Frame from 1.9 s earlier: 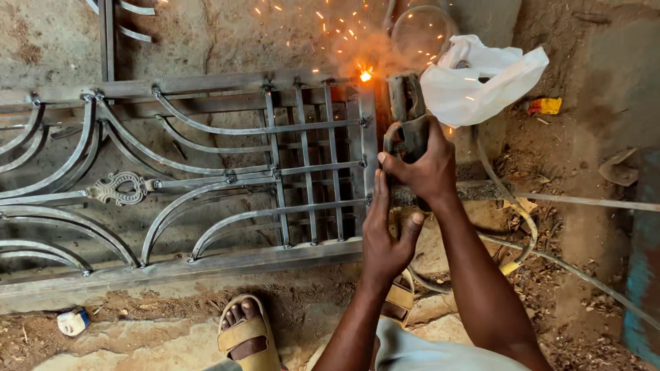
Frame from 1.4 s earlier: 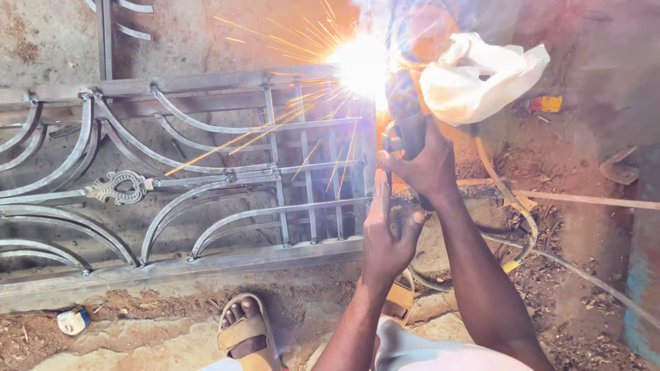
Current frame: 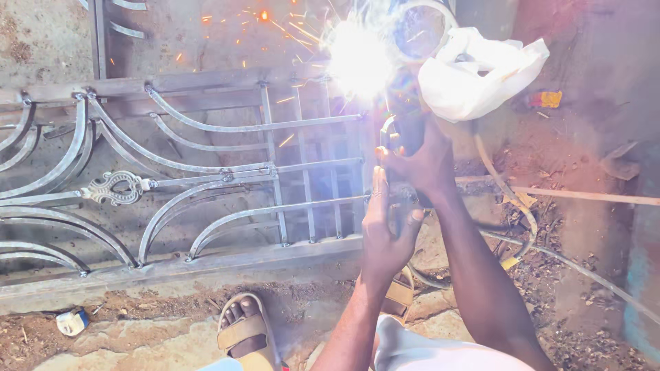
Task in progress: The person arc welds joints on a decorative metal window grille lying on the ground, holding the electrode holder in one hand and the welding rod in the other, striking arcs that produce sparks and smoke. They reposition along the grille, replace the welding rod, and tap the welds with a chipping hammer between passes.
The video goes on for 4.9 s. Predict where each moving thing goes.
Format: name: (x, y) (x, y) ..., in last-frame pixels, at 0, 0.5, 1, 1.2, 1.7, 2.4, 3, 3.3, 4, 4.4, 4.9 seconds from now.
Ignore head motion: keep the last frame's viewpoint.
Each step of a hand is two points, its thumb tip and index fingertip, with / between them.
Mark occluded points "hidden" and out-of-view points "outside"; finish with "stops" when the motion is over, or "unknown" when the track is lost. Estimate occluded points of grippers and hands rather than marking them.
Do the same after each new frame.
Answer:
welding electrode holder with short rod: (408, 127) (410, 124) (410, 124) (409, 123) (440, 132) (480, 152) (565, 241) (575, 346) outside (63, 292) (67, 273)
left hand: (421, 210)/(380, 170) (422, 208)/(380, 167) (422, 207)/(380, 165) (422, 209)/(379, 170) (429, 212)/(393, 169) (431, 197)/(428, 175) (527, 318)/(522, 299) outside outside outside/(84, 368) outside
right hand: (380, 151)/(402, 126) (379, 147)/(405, 118) (381, 146)/(407, 118) (380, 147)/(404, 118) (402, 157)/(430, 131) (461, 183)/(473, 152) (575, 261)/(555, 233) (567, 352)/(530, 274) outside (77, 323)/(74, 276) (79, 302)/(72, 257)

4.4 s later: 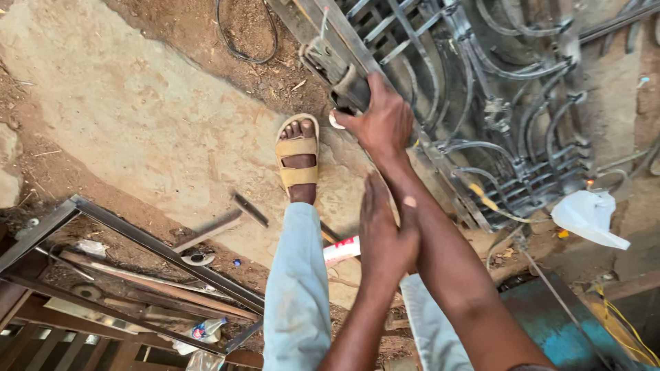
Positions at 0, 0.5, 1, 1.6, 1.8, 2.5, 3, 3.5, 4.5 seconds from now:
welding electrode holder with short rod: (345, 85) (341, 62) (341, 65) (449, 188) (454, 228) (379, 270) (410, 326) (388, 342) (423, 200)
red and white WELDEX electrode box: (341, 250) (341, 250) (341, 250) (341, 250) (341, 250) (341, 250) (329, 249) (330, 247) (348, 235)
left hand: (410, 201)/(371, 176) (406, 215)/(378, 183) (405, 215)/(381, 188) (378, 241)/(362, 241) (355, 240)/(341, 240) (335, 145)/(339, 136) (347, 237)/(357, 234) (338, 200)/(343, 201) outside
right hand: (332, 115)/(370, 89) (325, 89)/(360, 58) (327, 89)/(360, 62) (413, 205)/(448, 174) (419, 242)/(449, 217) (361, 265)/(378, 265) (419, 335)/(418, 331) (393, 349)/(395, 345) (385, 197)/(427, 197)

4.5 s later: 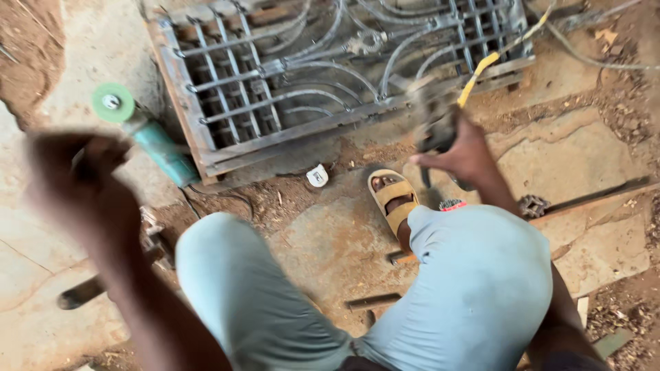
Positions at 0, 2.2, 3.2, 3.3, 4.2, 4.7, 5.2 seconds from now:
welding electrode holder with short rod: (435, 124) (409, 163) (370, 159) (352, 161) (296, 154) (294, 156) (290, 160)
long welding rod: hidden (286, 263) hidden hidden hidden (181, 172) (183, 171)
left hand: (97, 146)/(94, 143) (265, 264)/(248, 256) unknown
right hand: (415, 161)/(436, 119) (399, 190)/(406, 154) (377, 139)/(354, 162) (355, 158)/(344, 166) (290, 185)/(299, 155) (285, 187)/(298, 156) (284, 190)/(289, 156)

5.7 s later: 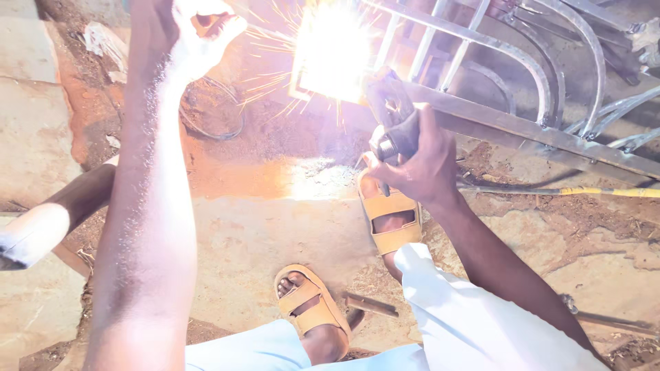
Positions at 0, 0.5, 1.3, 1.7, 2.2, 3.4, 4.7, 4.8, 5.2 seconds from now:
welding electrode holder with short rod: (395, 122) (403, 121) (391, 114) (391, 112) (394, 110) (397, 106) (390, 105) (390, 104) (407, 99)
long welding rod: hidden hidden (252, 24) (247, 22) (251, 24) hidden (252, 30) (251, 29) (222, 26)
right hand: (366, 157)/(400, 117) (370, 154)/(408, 110) (363, 150)/(396, 110) (362, 145)/(391, 102) (365, 146)/(397, 102) (361, 142)/(395, 93) (361, 142)/(392, 102) (362, 141)/(395, 102) (382, 137)/(395, 100)

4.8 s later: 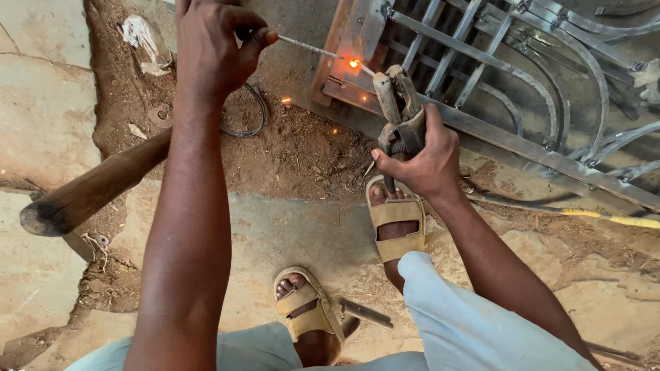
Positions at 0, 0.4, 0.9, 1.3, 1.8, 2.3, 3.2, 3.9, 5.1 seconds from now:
welding electrode holder with short rod: (403, 117) (419, 114) (415, 114) (371, 133) (383, 125) (404, 128) (385, 124) (387, 123) (384, 116)
long welding rod: (276, 36) (250, 30) (218, 21) (225, 19) (230, 21) (238, 102) (225, 97) (227, 99) (207, 78)
sledgehammer with wooden handle: (110, 176) (110, 176) (110, 176) (110, 176) (110, 176) (110, 176) (189, 191) stops
left hand: (273, 31)/(260, 32) (275, 35)/(263, 29) (265, 36)/(258, 32) (254, 32)/(241, 24) (246, 19)/(240, 20) (256, 91)/(246, 88) (249, 82)/(248, 87) (257, 87)/(248, 88) (254, 68)/(246, 73)
right hand: (373, 150)/(407, 116) (393, 148)/(407, 114) (387, 143)/(400, 107) (365, 163)/(393, 123) (366, 149)/(399, 118) (377, 155)/(414, 117) (364, 150)/(398, 114) (366, 148)/(397, 110) (364, 144)/(396, 109)

